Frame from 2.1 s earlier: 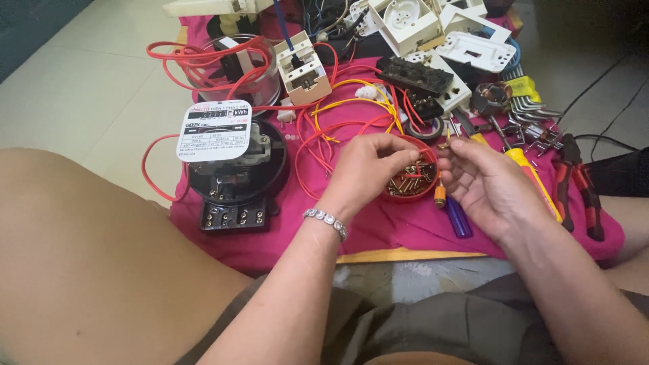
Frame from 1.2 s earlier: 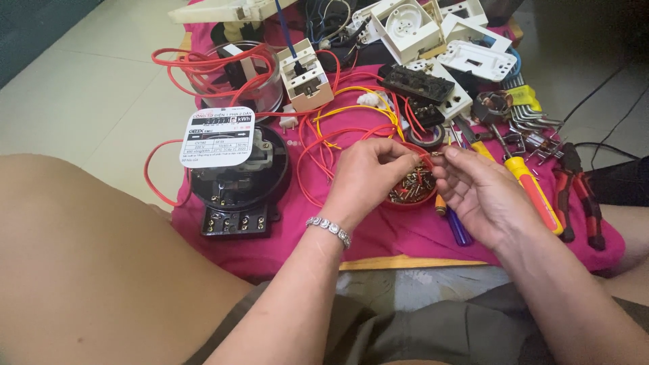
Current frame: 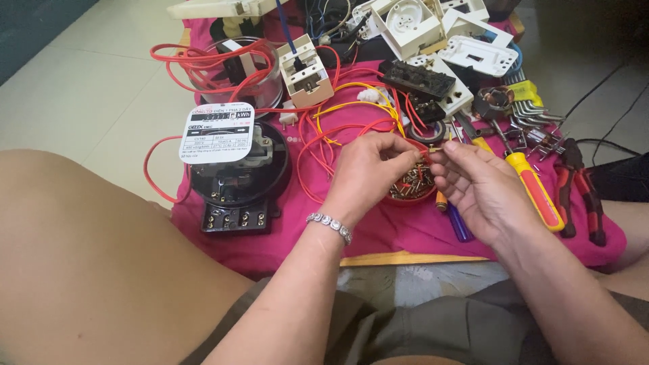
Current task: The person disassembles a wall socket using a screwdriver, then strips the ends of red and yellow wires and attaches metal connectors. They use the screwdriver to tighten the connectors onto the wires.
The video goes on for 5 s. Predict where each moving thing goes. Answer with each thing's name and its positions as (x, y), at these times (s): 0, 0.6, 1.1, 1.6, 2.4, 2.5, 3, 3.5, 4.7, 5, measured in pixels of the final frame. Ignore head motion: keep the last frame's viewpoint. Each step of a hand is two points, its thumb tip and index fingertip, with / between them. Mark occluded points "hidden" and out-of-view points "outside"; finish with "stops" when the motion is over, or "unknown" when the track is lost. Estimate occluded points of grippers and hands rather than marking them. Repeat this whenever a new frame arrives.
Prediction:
small brass wire connector: (435, 150) (431, 152) (428, 152) (432, 152) (428, 153) (428, 152) (429, 154) (432, 152) (458, 133) (453, 135)
left hand: (410, 158)/(410, 159) (414, 161)/(415, 152) (417, 165)/(417, 155) (415, 164)/(418, 153) (411, 163)/(414, 156) (412, 164)/(416, 156) (414, 164)/(418, 156) (415, 162)/(420, 155) (411, 154)/(414, 150) (412, 148)/(414, 145)
right hand: (454, 145)/(442, 149) (450, 145)/(441, 151) (441, 146)/(441, 150) (446, 144)/(446, 144) (441, 150)/(439, 146) (442, 149)/(440, 148) (442, 146)/(442, 153) (443, 150)/(441, 144) (465, 140)/(451, 139) (463, 142)/(449, 140)

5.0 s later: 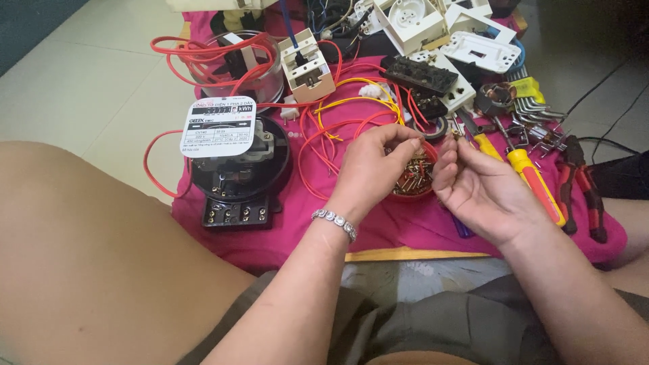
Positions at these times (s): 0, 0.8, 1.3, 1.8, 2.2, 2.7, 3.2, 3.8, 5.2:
small brass wire connector: (454, 133) (439, 145) (435, 143) (435, 144) (436, 143) (439, 140) (438, 139) (446, 141) (430, 152)
left hand: (412, 146)/(415, 143) (433, 153)/(434, 135) (429, 153)/(429, 137) (423, 151)/(425, 140) (423, 152)/(426, 140) (424, 146)/(426, 136) (424, 152)/(429, 134) (417, 149)/(420, 145) (420, 154)/(419, 152)
right hand: (464, 141)/(450, 138) (444, 151)/(433, 151) (447, 139)/(434, 155) (450, 143)/(435, 156) (450, 143)/(435, 155) (454, 138)/(433, 151) (451, 143)/(437, 144) (462, 139)/(448, 139) (437, 161)/(432, 152)

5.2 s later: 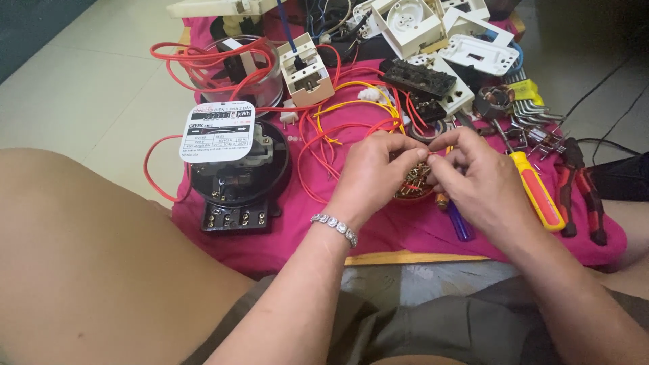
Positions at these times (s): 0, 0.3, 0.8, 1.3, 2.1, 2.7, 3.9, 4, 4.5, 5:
long red-handled screwdriver: hidden hidden (499, 227) (499, 227) (499, 227) (499, 227) (499, 227) (499, 227) (499, 227) (498, 180)
small brass wire connector: (428, 154) (427, 157) (433, 166) (446, 144) (437, 148) (432, 151) (425, 160) (424, 160) (404, 135) (364, 123)
left hand: (418, 156)/(418, 155) (416, 159)/(415, 158) (414, 155)/(412, 155) (415, 151)/(415, 146) (414, 153)/(413, 151) (413, 155)/(412, 156) (413, 164)/(413, 161) (414, 163)/(412, 162) (393, 142)/(395, 143) (356, 127)/(362, 128)
right hand: (436, 164)/(431, 154) (436, 163)/(432, 160) (450, 156)/(441, 150) (461, 141)/(452, 141) (455, 146)/(445, 143) (449, 153)/(441, 146) (437, 162)/(426, 156) (436, 162)/(426, 157) (495, 155)/(504, 158) (495, 198)/(503, 191)

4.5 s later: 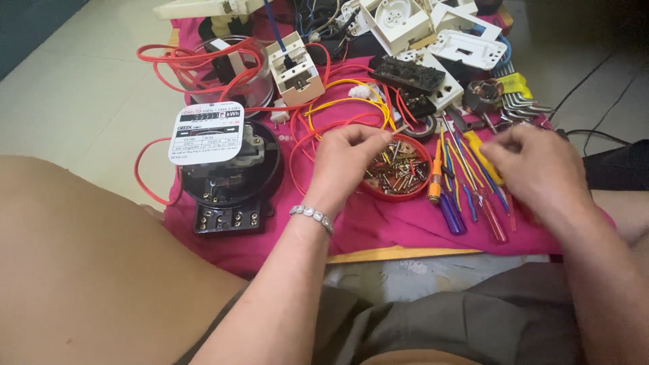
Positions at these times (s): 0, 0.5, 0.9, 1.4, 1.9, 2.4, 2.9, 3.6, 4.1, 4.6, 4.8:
long red-handled screwdriver: (479, 195) (481, 177) (469, 180) (453, 190) (453, 190) (453, 189) (456, 193) (461, 190) (460, 189) (461, 189) (455, 190)
small brass wire connector: (396, 133) (357, 122) (349, 124) (353, 130) (356, 132) stops
left hand: (385, 140)/(387, 141) (349, 126)/(355, 127) (343, 130)/(347, 129) (345, 134)/(351, 135) (348, 135)/(353, 136) (350, 135)/(354, 135) (352, 137)/(356, 136) (352, 136)/(356, 136) (351, 137)/(357, 134) stops
right hand: (487, 150)/(497, 153) (488, 193)/(496, 186) (489, 202)/(470, 184) (468, 207)/(452, 191) (467, 206)/(455, 192) (470, 205)/(456, 188) (465, 221)/(464, 197) (478, 198)/(471, 210) (480, 199)/(478, 209) (482, 192)/(479, 211) (485, 186)/(469, 216)

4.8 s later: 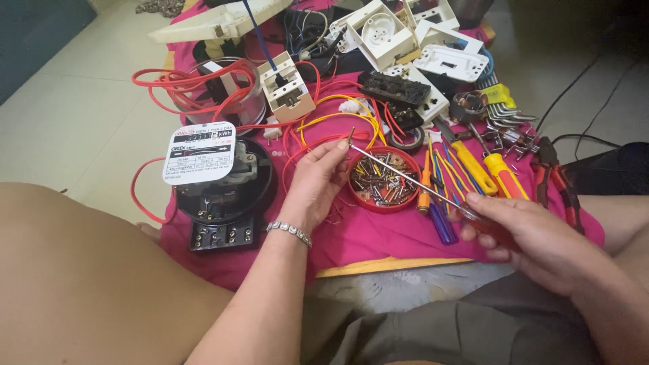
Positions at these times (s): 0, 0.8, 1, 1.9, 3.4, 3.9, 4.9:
right hand: (474, 195)/(460, 224) (472, 205)/(462, 211) (478, 200)/(460, 207) (468, 207)/(458, 216) (473, 199)/(449, 206) (458, 221)/(444, 202) (467, 208)/(454, 227)

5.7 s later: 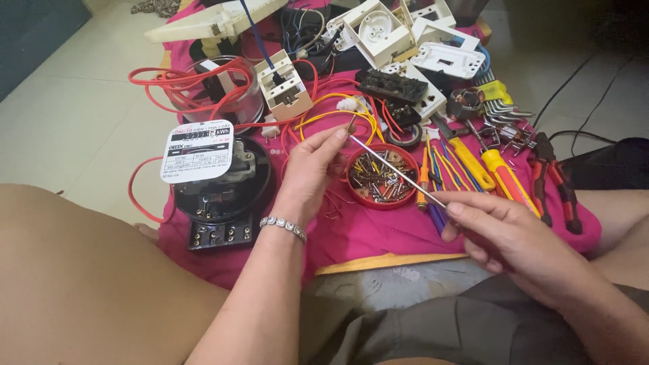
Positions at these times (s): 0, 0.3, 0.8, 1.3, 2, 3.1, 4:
long red-handled screwdriver: (434, 200) (440, 199) (435, 200) (434, 200) (438, 144) (439, 142) (453, 157)
small brass wire connector: (348, 132) (350, 134) (347, 131) (349, 130) (389, 146) (397, 158) hidden
thin red wire: (293, 154) (293, 154) (293, 155) (291, 156) (305, 146) (304, 149) (290, 148)
left hand: (341, 136)/(349, 130) (343, 137)/(351, 133) (341, 135)/(350, 130) (343, 133)/(354, 130) (376, 152)/(382, 155) (386, 168)/(388, 157) (352, 171)/(356, 158)
right hand: (458, 210)/(432, 199) (457, 215)/(439, 197) (460, 205)/(444, 220) (471, 204)/(429, 203) (421, 148)/(421, 171) (414, 154)/(414, 153) (439, 174)/(430, 172)

